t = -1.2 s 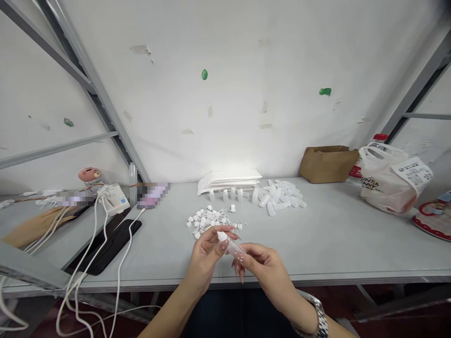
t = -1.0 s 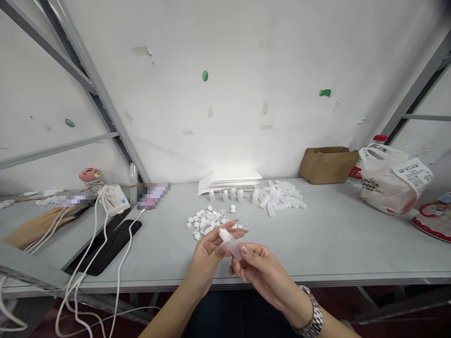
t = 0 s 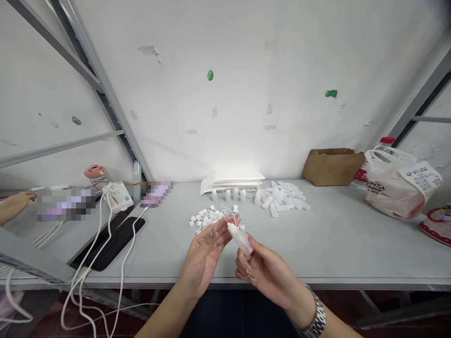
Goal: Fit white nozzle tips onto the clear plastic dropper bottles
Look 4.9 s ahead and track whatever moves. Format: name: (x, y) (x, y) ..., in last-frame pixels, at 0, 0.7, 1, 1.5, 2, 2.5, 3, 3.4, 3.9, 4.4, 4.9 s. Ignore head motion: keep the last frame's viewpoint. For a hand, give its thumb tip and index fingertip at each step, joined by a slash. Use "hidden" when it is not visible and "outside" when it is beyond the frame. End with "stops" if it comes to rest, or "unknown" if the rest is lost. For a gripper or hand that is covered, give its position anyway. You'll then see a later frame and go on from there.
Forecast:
clear plastic dropper bottle with tether: (242, 241) (241, 247) (231, 242) (237, 256) (241, 252) (240, 249) (244, 256) (243, 248) (241, 245) (229, 232) (241, 246)
white nozzle tip: (232, 228) (230, 234) (222, 229) (231, 236) (246, 243) (251, 243) (256, 249) (255, 244) (270, 224) (255, 233) (254, 233)
left hand: (215, 225)/(228, 217) (229, 242)/(235, 224) (233, 240)/(233, 226) (241, 254)/(241, 236) (245, 254)/(249, 235) (241, 253)/(245, 239) (246, 248)/(255, 256) (249, 254)/(245, 243) (240, 237)/(247, 243) (228, 226)/(234, 228) (240, 237)/(247, 246)
right hand: (248, 235)/(242, 257) (249, 239)/(242, 271) (245, 239)/(237, 256) (243, 271)/(241, 241) (253, 245)/(249, 237) (250, 239)/(249, 244) (262, 252)/(251, 249) (260, 245)/(253, 246) (271, 225)/(264, 223) (255, 232)/(253, 234) (261, 231)/(253, 223)

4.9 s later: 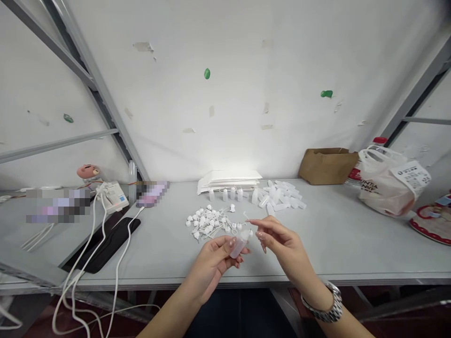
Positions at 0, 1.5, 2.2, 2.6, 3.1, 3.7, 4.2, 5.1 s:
left hand: (236, 237)/(244, 246) (239, 243)/(241, 241) (236, 240)/(238, 230) (244, 247)/(234, 224) (246, 252)/(235, 224) (240, 248)/(241, 227) (237, 246)/(242, 238) (229, 240)/(235, 233)
right hand: (258, 230)/(249, 223) (252, 250)/(250, 238) (249, 247)/(247, 246) (255, 238)/(250, 231) (247, 247)/(243, 244) (249, 247)/(244, 242) (252, 249)/(243, 239) (239, 256)/(238, 236)

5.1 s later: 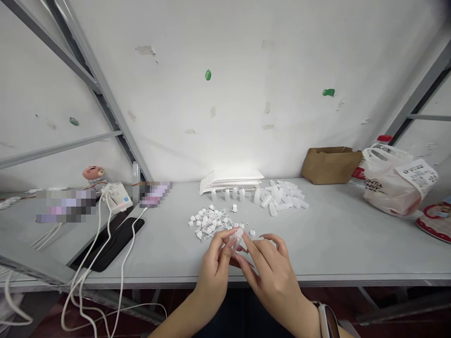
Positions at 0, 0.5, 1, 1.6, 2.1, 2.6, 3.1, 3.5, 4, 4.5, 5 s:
clear plastic dropper bottle with tether: (235, 241) (234, 241) (234, 244) (235, 243) (234, 243) (244, 251) stops
left hand: (232, 239)/(238, 233) (230, 239)/(235, 233) (233, 237)/(237, 228) (234, 239)/(239, 235) (232, 240)/(237, 232) (247, 253)/(237, 228) (248, 260)/(243, 237) (251, 259)/(252, 246) (249, 255)/(251, 245) (252, 260)/(251, 246) (252, 252)/(252, 246)
right hand: (241, 255)/(240, 235) (246, 254)/(241, 233) (248, 251)/(238, 233) (253, 251)/(239, 239) (262, 248)/(255, 236) (255, 245)/(248, 243) (251, 249)/(246, 242) (258, 237)/(249, 239) (252, 240)/(248, 241) (256, 238)/(249, 241) (254, 239)/(244, 238)

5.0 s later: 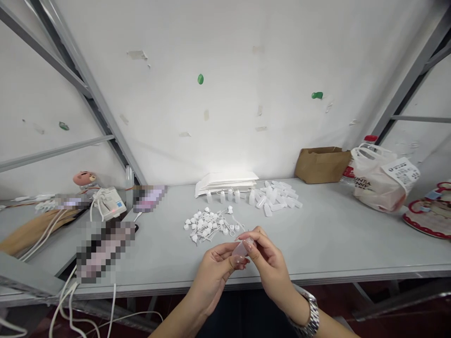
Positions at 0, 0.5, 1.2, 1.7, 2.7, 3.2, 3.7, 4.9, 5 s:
clear plastic dropper bottle with tether: (240, 251) (234, 245) (233, 243) (235, 244) (238, 245) (235, 245) (236, 243) (242, 246) (241, 249)
left hand: (246, 253)/(246, 246) (238, 247)/(239, 241) (238, 245)/(236, 236) (240, 248)/(238, 239) (233, 242)/(243, 250) (232, 241)/(240, 249) (231, 238)/(240, 250) (230, 244)/(235, 239) (241, 255)/(247, 247)
right hand: (247, 240)/(238, 239) (250, 247)/(244, 238) (247, 245)/(240, 236) (253, 238)/(252, 226) (251, 243)/(242, 228) (257, 242)/(247, 240) (251, 239)/(244, 232) (259, 234)/(252, 236) (255, 238)/(248, 239)

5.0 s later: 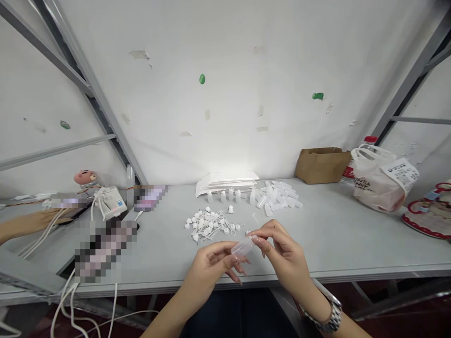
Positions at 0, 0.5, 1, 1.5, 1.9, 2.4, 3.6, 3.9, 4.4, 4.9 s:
clear plastic dropper bottle with tether: (242, 248) (241, 251) (239, 248) (240, 249) (241, 252) (245, 255) (245, 257) (246, 258) (244, 249) (234, 246)
left hand: (242, 254)/(247, 246) (245, 257)/(247, 254) (247, 255)/(245, 247) (248, 262)/(241, 252) (250, 263)/(243, 253) (253, 266)/(247, 258) (248, 256)/(255, 259) (248, 258)/(256, 269) (245, 253)/(250, 263) (232, 245)/(242, 247)
right hand: (256, 237)/(249, 238) (248, 246)/(244, 243) (254, 251)/(256, 242) (254, 252)/(253, 241) (255, 252)/(253, 243) (260, 251)/(257, 249) (266, 247)/(258, 249) (265, 248)/(260, 252) (258, 241)/(255, 250) (256, 232)/(248, 226)

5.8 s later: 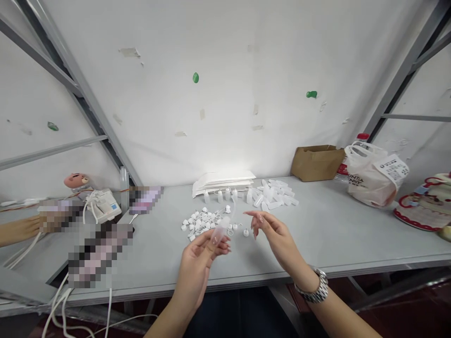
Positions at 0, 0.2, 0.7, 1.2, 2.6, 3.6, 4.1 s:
clear plastic dropper bottle with tether: (217, 238) (209, 224) (212, 227) (219, 230) (233, 256) (234, 275) (235, 252)
white nozzle tip: (246, 233) (246, 233) (242, 232) (243, 233) (243, 255) (247, 278) (248, 252)
left hand: (220, 234)/(224, 234) (209, 228)/(212, 224) (214, 228)/(215, 222) (218, 237)/(219, 224) (220, 260)/(232, 255) (219, 275)/(231, 267) (220, 257)/(232, 250)
right hand: (256, 216)/(245, 216) (246, 225)/(245, 224) (241, 235)/(240, 231) (244, 232)/(243, 234) (255, 258)/(250, 252) (264, 291)/(253, 280) (254, 255)/(246, 247)

